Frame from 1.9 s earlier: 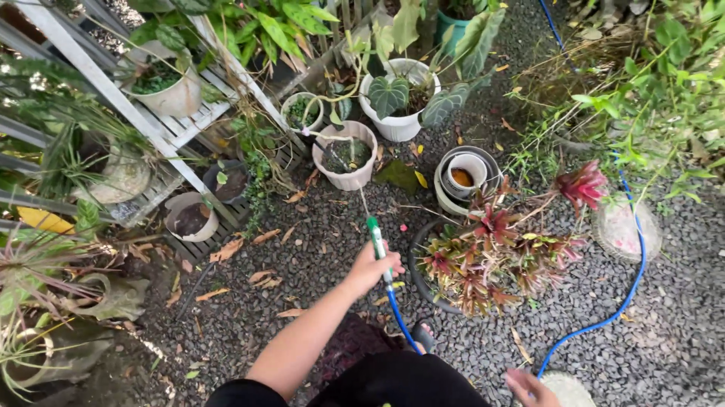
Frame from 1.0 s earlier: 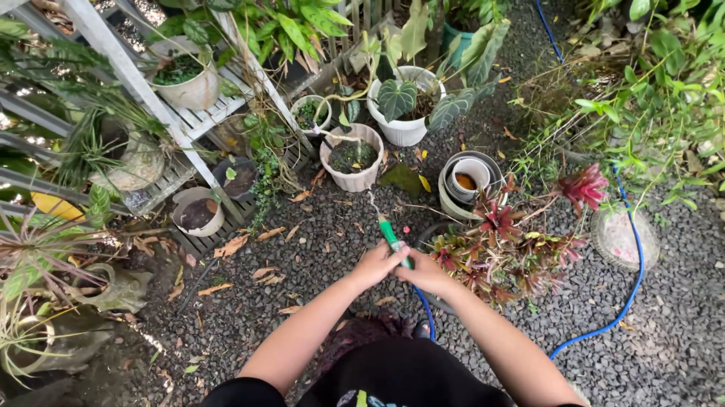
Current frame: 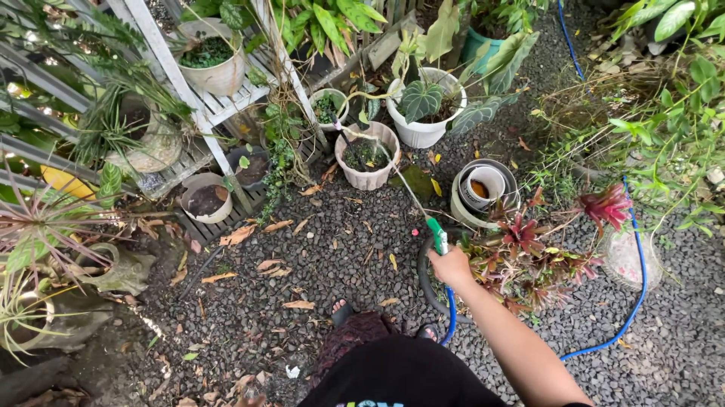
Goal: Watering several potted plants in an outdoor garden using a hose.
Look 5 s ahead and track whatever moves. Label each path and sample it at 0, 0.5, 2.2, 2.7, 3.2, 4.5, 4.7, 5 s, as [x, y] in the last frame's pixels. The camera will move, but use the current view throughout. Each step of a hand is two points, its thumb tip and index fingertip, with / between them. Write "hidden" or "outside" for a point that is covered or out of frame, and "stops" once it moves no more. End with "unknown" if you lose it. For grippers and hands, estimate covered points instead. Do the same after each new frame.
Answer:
green-handled spray wand: [436, 232] [440, 239] [467, 222] [469, 247] [451, 248] [438, 251] stops
blue garden hose: [452, 314] [457, 325] [483, 320] [476, 336] [456, 335] [465, 341] stops
left hand: [262, 356]/[251, 365] [268, 314]/[263, 316] unknown
right hand: [430, 252]/[435, 262] [435, 261]/[443, 273] [462, 252]/[471, 272] [459, 268]/[468, 291] [441, 270]/[449, 299] [434, 280]/[441, 293] [435, 279]/[440, 288] [431, 280]/[437, 287]

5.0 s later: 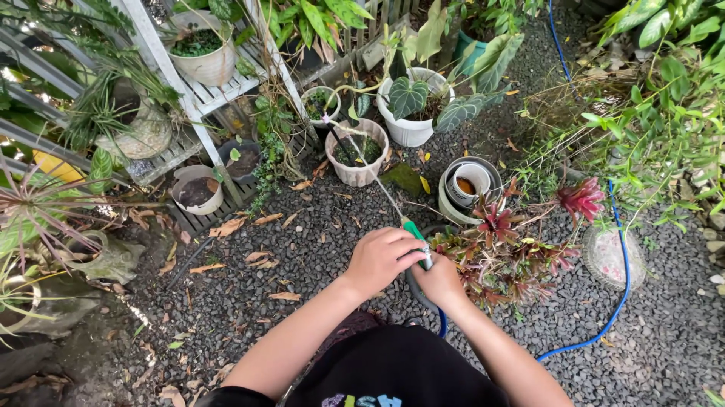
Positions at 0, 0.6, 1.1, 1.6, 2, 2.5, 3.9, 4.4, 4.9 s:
green-handled spray wand: [412, 232] [409, 229] [409, 229] [406, 230] [402, 232] stops
blue garden hose: [443, 323] [443, 323] [446, 324] [432, 315] [427, 318] [431, 319] [433, 320] stops
left hand: [422, 253]/[421, 246] [423, 255]/[421, 252] [423, 255]/[419, 253] [414, 255]/[413, 251] stops
right hand: [411, 264]/[417, 271] [411, 264]/[415, 266] [411, 265]/[418, 270] [397, 281]/[408, 272] [397, 297]/[403, 274] [395, 302]/[404, 277] [396, 296]/[406, 280] stops

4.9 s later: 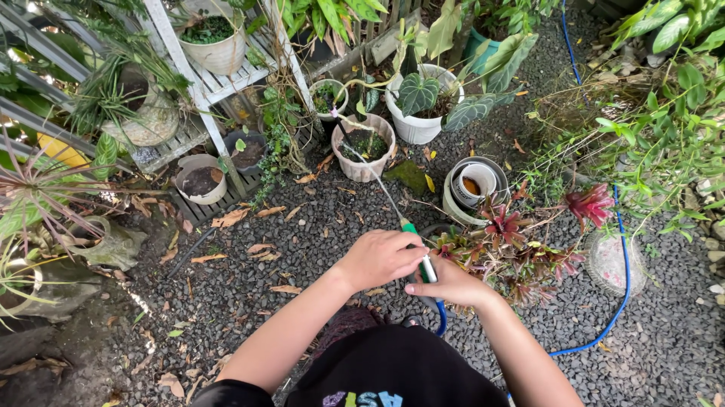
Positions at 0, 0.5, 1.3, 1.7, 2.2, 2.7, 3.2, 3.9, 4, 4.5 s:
green-handled spray wand: [409, 230] [408, 229] [420, 231] [423, 233] [415, 236] [409, 235] [410, 233] [428, 236] [424, 235] [371, 192]
blue garden hose: [443, 318] [443, 317] [442, 314] [445, 318] [440, 319] [433, 315] [439, 322] [447, 321] [446, 319] [415, 288]
left hand: [421, 258]/[421, 253] [420, 258]/[424, 250] [377, 236]/[378, 223] [400, 256]/[396, 241] [426, 261]/[415, 246] [426, 262]/[412, 254] [425, 265]/[411, 257] [320, 238]/[312, 225] [311, 246]/[304, 235] [348, 246]/[344, 231]
right hand: [404, 288]/[412, 274] [402, 285]/[410, 269] [414, 254]/[423, 277] [418, 257]/[426, 276] [415, 261]/[418, 274] [396, 275]/[410, 269] [415, 261]/[418, 263] [425, 256]/[437, 280] [421, 255]/[436, 278] [372, 220]/[385, 232]

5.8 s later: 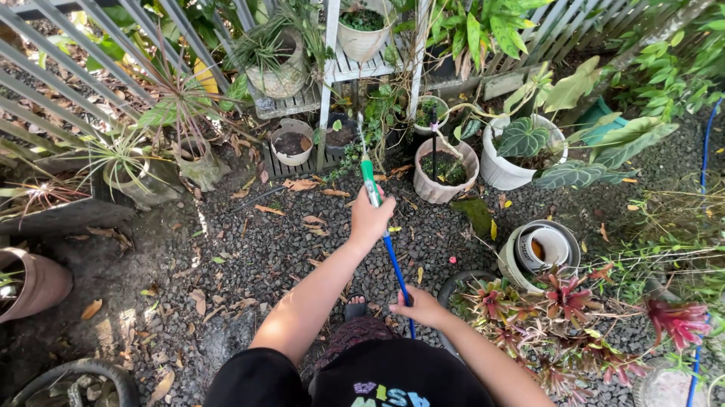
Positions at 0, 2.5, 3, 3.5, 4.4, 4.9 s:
green-handled spray wand: [368, 173] [298, 129] [299, 129] [310, 110] stops
blue garden hose: [400, 280] [373, 271] [371, 275] [379, 280] [377, 262] [385, 259]
left hand: [393, 201]/[384, 196] [323, 149]/[318, 157] [324, 148]/[318, 155] [329, 129]/[327, 139] stops

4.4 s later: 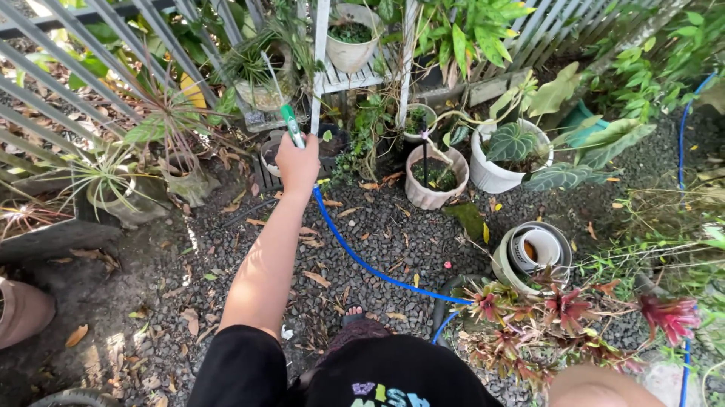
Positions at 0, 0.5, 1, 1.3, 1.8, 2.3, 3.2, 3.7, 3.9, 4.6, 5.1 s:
green-handled spray wand: [289, 116] [292, 119] [286, 117] [297, 118] [326, 120] [328, 109] [336, 117] [333, 119] [326, 113] [323, 108] [319, 118]
blue garden hose: [368, 268] [376, 265] [369, 259] [370, 264] [388, 252] [383, 252] [353, 244] [357, 240] [363, 241] [363, 248] [364, 237]
left hand: [311, 139]/[308, 144] [314, 141]/[311, 145] [309, 138]/[307, 143] [316, 131]/[318, 144] [353, 142]/[343, 153] [371, 205]/[369, 198] [367, 231]/[360, 245] [365, 245]/[363, 259] [372, 239]/[370, 255] [378, 250]/[376, 266] [380, 239]/[377, 258]

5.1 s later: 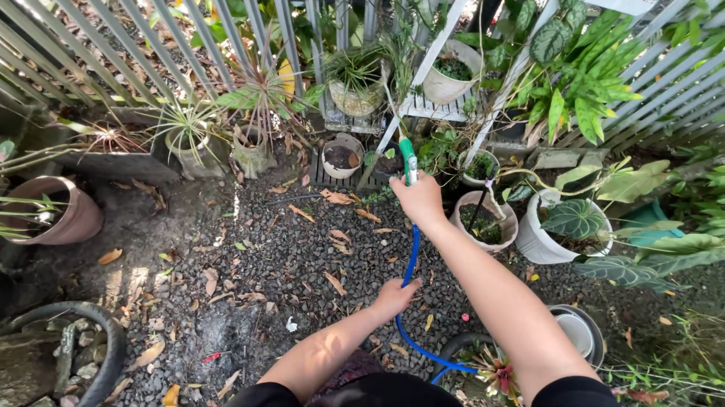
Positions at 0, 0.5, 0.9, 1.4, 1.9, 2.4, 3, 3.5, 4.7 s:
green-handled spray wand: [407, 150] [408, 153] [408, 157] [412, 162] [417, 175] [421, 189] [493, 201] [487, 205] [491, 211]
blue garden hose: [408, 276] [409, 276] [412, 284] [418, 299] [423, 306] [411, 313] [430, 325] [429, 332] [436, 339]
left hand: [419, 281]/[411, 299] [415, 279]/[410, 298] [418, 285]/[413, 306] [426, 297]/[425, 318] [432, 303]/[422, 323] [421, 314]/[409, 331] [442, 326]/[423, 341] [441, 332]/[421, 345] [448, 337]/[430, 353]
right hand: [390, 182]/[400, 189] [394, 179]/[401, 190] [396, 183]/[402, 188] [400, 193]/[406, 196] [408, 198]/[422, 221] [410, 207]/[413, 232] [471, 219]/[463, 245] [466, 223]/[459, 247] [470, 229]/[463, 260]

